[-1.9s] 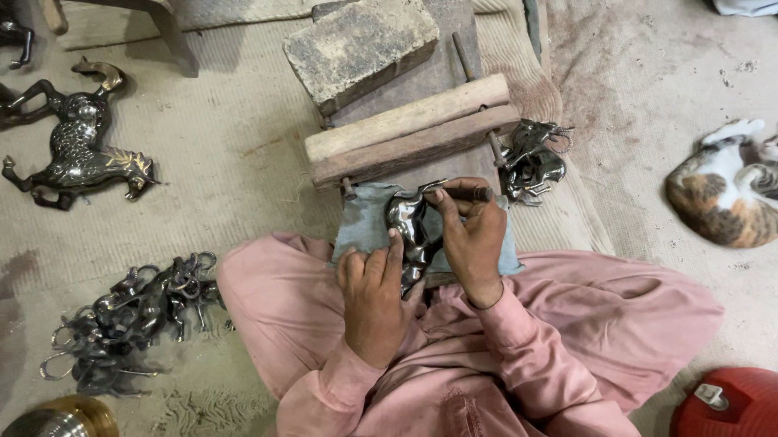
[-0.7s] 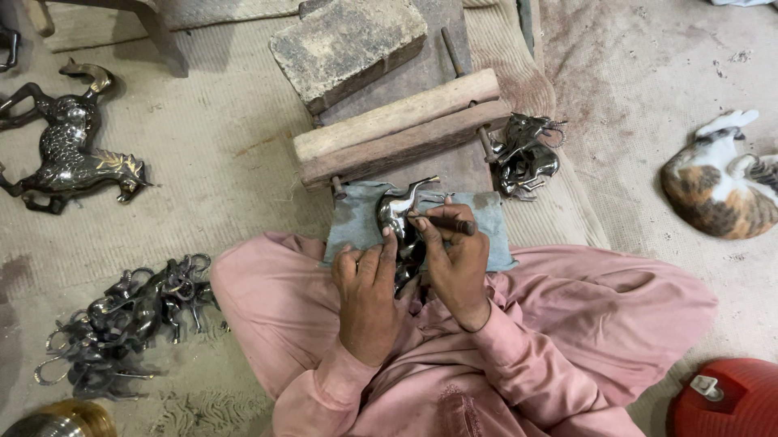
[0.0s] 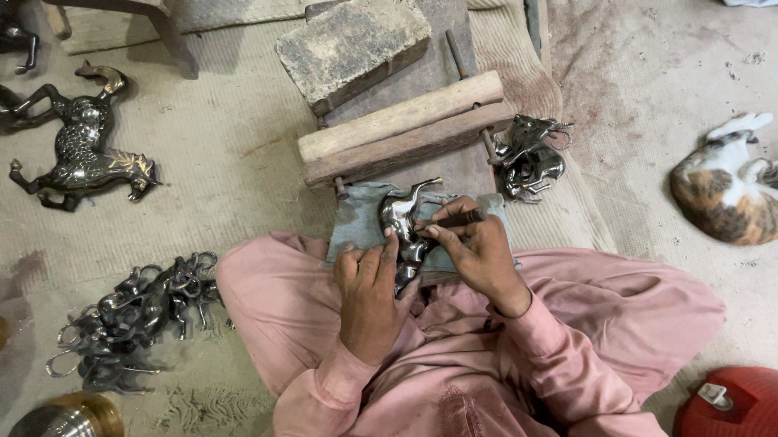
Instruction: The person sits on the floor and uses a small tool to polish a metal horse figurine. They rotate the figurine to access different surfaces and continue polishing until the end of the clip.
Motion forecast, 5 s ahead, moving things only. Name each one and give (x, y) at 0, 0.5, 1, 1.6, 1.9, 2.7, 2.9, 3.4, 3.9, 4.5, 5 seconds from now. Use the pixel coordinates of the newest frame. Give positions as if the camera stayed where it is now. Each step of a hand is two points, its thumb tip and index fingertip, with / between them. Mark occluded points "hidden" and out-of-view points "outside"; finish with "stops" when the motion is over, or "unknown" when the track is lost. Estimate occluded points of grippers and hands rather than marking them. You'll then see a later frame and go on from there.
small dark rod-shaped hand tool: (452, 221) (459, 242) (447, 206) (444, 193) (447, 199) (446, 220) (464, 226) (446, 218) (449, 217) (459, 243) (496, 231)
left hand: (416, 282)/(394, 232) (418, 287)/(393, 238) (414, 284)/(389, 237) (413, 279)/(388, 229) (414, 278)/(390, 229) (417, 281)/(394, 232) (417, 285)/(394, 237) (423, 284)/(397, 234) (424, 283)/(399, 235) (425, 285)/(401, 236) (381, 294)/(363, 287)
right hand: (432, 230)/(424, 220) (437, 250)/(443, 240) (423, 205)/(428, 196) (419, 192)/(424, 187) (421, 198)/(428, 193) (421, 220)/(424, 210) (434, 222)/(439, 212) (423, 220)/(428, 212) (424, 226)/(433, 215) (437, 249)/(442, 239) (471, 230)/(476, 221)

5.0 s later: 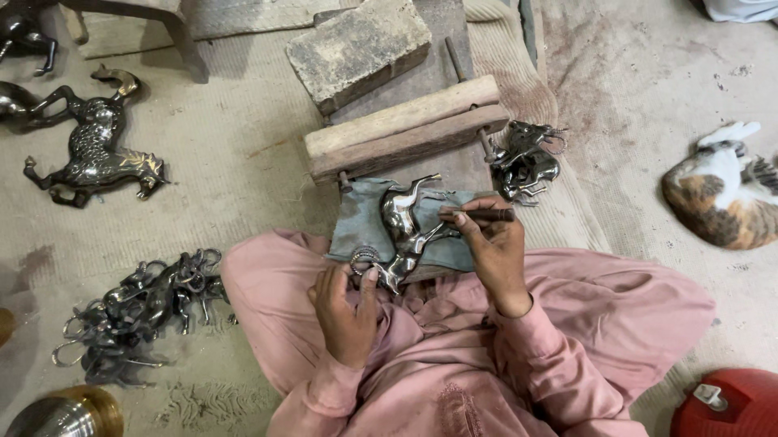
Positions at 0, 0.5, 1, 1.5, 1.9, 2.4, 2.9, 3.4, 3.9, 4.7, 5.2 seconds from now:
dark metal animal figurine with curled horns: (405, 232) (414, 230) (407, 219) (409, 217) (407, 217) (407, 212) (413, 226) (423, 232) (411, 239) (424, 230) (430, 229)
small dark rod-shaped hand tool: (481, 215) (479, 255) (452, 247) (448, 239) (454, 239) (445, 243) (463, 246) (498, 208) (476, 190) (470, 209) (485, 216)
left hand: (375, 271)/(358, 265) (367, 213)/(373, 203) (366, 202)/(371, 192) (366, 201)/(371, 191) (366, 201)/(370, 191) (366, 197)/(371, 186) (368, 208)/(372, 198) (386, 269)/(391, 255) (399, 306)/(394, 284) (429, 251)/(422, 213) (434, 251)/(425, 213)
right hand: (459, 214)/(464, 206) (457, 255)/(461, 244) (431, 241)/(437, 232) (428, 242)/(435, 226) (433, 238)/(435, 227) (428, 239)/(431, 229) (443, 245)/(447, 238) (474, 210)/(477, 203) (451, 199)/(458, 190) (448, 215)/(454, 206) (466, 225)/(469, 216)

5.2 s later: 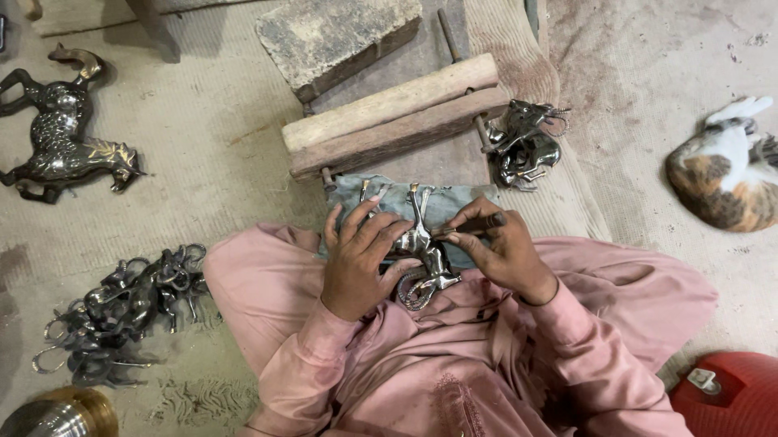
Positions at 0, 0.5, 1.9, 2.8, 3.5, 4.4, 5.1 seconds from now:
dark metal animal figurine with curled horns: (415, 240) (419, 241) (411, 240) (414, 231) (415, 238) (409, 248) (421, 266)
small dark rod-shaped hand tool: (474, 226) (480, 237) (461, 234) (466, 217) (478, 238) (470, 268) (572, 256)
left hand: (418, 264)/(408, 224) (422, 264)/(411, 225) (413, 260)/(405, 224) (415, 252)/(407, 215) (416, 260)/(408, 223) (410, 269)/(401, 230) (401, 281)/(427, 262)
right hand: (453, 236)/(457, 225) (458, 244)/(463, 234) (440, 239)/(440, 229) (444, 229)/(446, 219) (452, 246)/(458, 236) (452, 270)/(457, 261) (546, 247)/(558, 243)

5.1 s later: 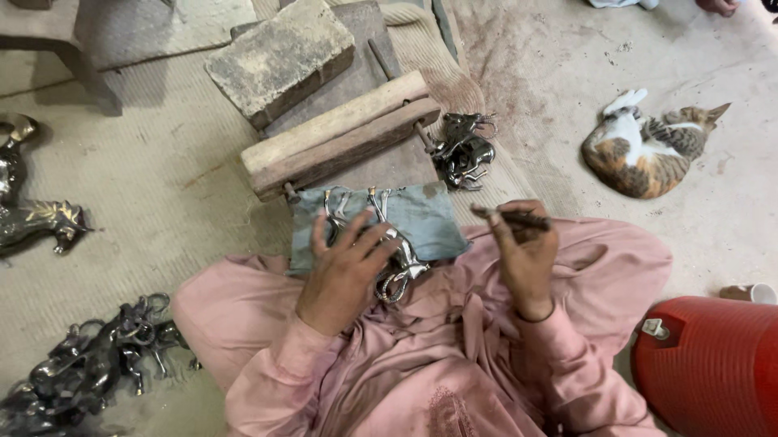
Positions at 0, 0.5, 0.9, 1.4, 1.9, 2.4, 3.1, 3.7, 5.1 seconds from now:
dark metal animal figurine with curled horns: (391, 246) (403, 240) (383, 179) (394, 178) (371, 195) (359, 188) (360, 184) (361, 185) (368, 182)
small dark rod-shaped hand tool: (515, 217) (537, 186) (530, 181) (532, 194) (418, 213) (392, 204) (390, 205) (385, 207) (397, 203)
left hand: (376, 264)/(396, 241) (400, 234)/(423, 229) (377, 189)/(363, 169) (361, 180)/(340, 150) (330, 190)/(337, 154) (333, 194)/(331, 156) (340, 198)/(329, 155) (342, 200)/(331, 157) (349, 199)/(334, 154)
right hand: (493, 214)/(502, 209) (522, 182)/(522, 179) (518, 175)/(517, 174) (516, 192)/(518, 188) (391, 208)/(398, 201) (368, 195)/(375, 195) (366, 196)/(371, 197) (361, 201)/(371, 204) (375, 196)/(381, 198)

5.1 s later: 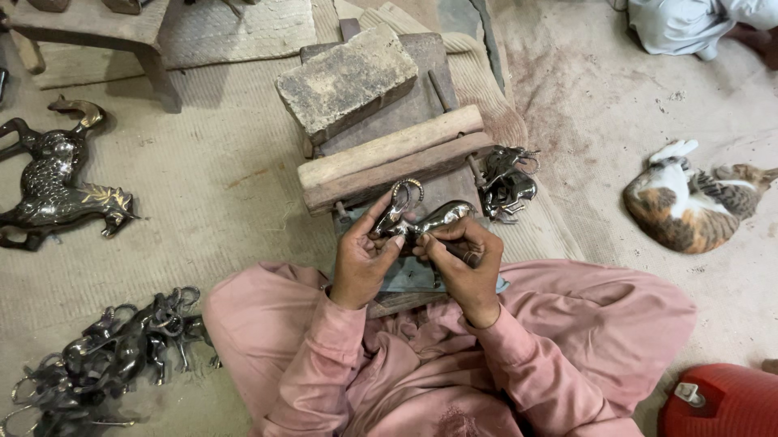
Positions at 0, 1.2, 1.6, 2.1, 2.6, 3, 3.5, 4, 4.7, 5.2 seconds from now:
dark metal animal figurine with curled horns: (424, 222) (431, 227) (448, 245) (485, 225) (476, 209) (467, 213) (451, 241) (440, 248) (444, 248) (445, 238)
small dark rod-shaped hand tool: (451, 248) (451, 259) (527, 266) (557, 264) (546, 257) (551, 260) (518, 270) (513, 260) (514, 266) (515, 267)
left hand: (403, 237)/(394, 191) (406, 242)/(397, 196) (416, 246)/(412, 202) (466, 192)/(460, 154) (474, 239)/(460, 176) (462, 231)/(452, 207) (452, 252)/(441, 230) (446, 258)/(432, 241) (443, 257)/(435, 237) (450, 247)/(439, 229)
right hand: (429, 237)/(435, 240) (427, 251)/(435, 254) (502, 244)/(515, 248) (539, 255)/(550, 252) (530, 251)/(538, 245) (525, 247)/(536, 240) (484, 260)/(491, 254) (478, 252)/(488, 255) (479, 263)/(493, 263) (480, 263)/(495, 259)

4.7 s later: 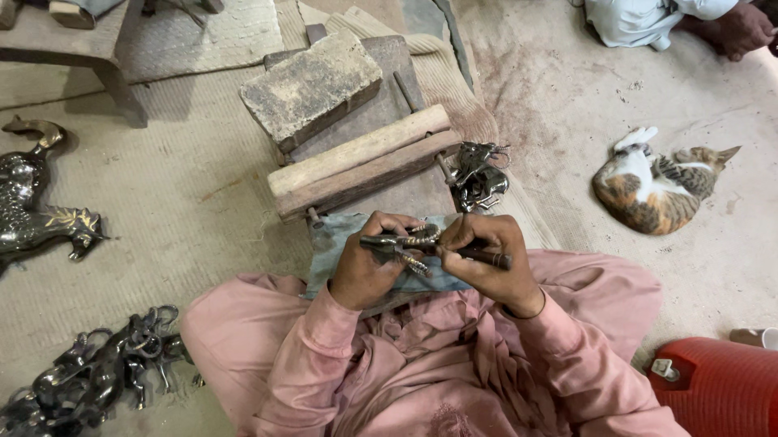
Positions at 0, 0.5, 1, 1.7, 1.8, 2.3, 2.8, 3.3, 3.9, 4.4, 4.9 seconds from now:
dark metal animal figurine with curled horns: (413, 244) (414, 234) (418, 237) (417, 250) (415, 248) (416, 243) (419, 230) (421, 226) (427, 234) (461, 236) (472, 260)
small dark rod-shaped hand tool: (478, 255) (478, 256) (474, 274) (486, 252) (486, 251) (487, 252) (489, 248) (489, 255) (542, 240) (542, 228) (499, 177)
left hand: (413, 252)/(404, 234) (419, 242)/(407, 225) (421, 249)/(403, 231) (425, 257)/(407, 238) (426, 254)/(407, 237) (427, 251)/(408, 233) (425, 246)/(410, 226) (431, 242)/(416, 219) (426, 246)/(414, 221) (455, 261)/(444, 247) (446, 301)/(440, 203)
right hand: (444, 255)/(458, 254) (445, 255)/(459, 250) (442, 272)/(459, 265) (451, 247)/(463, 248) (451, 247)/(465, 247) (457, 254)/(464, 251) (456, 248)/(469, 246) (457, 254)/(471, 248) (511, 225)/(522, 226) (525, 199)/(523, 204) (470, 157)/(480, 164)

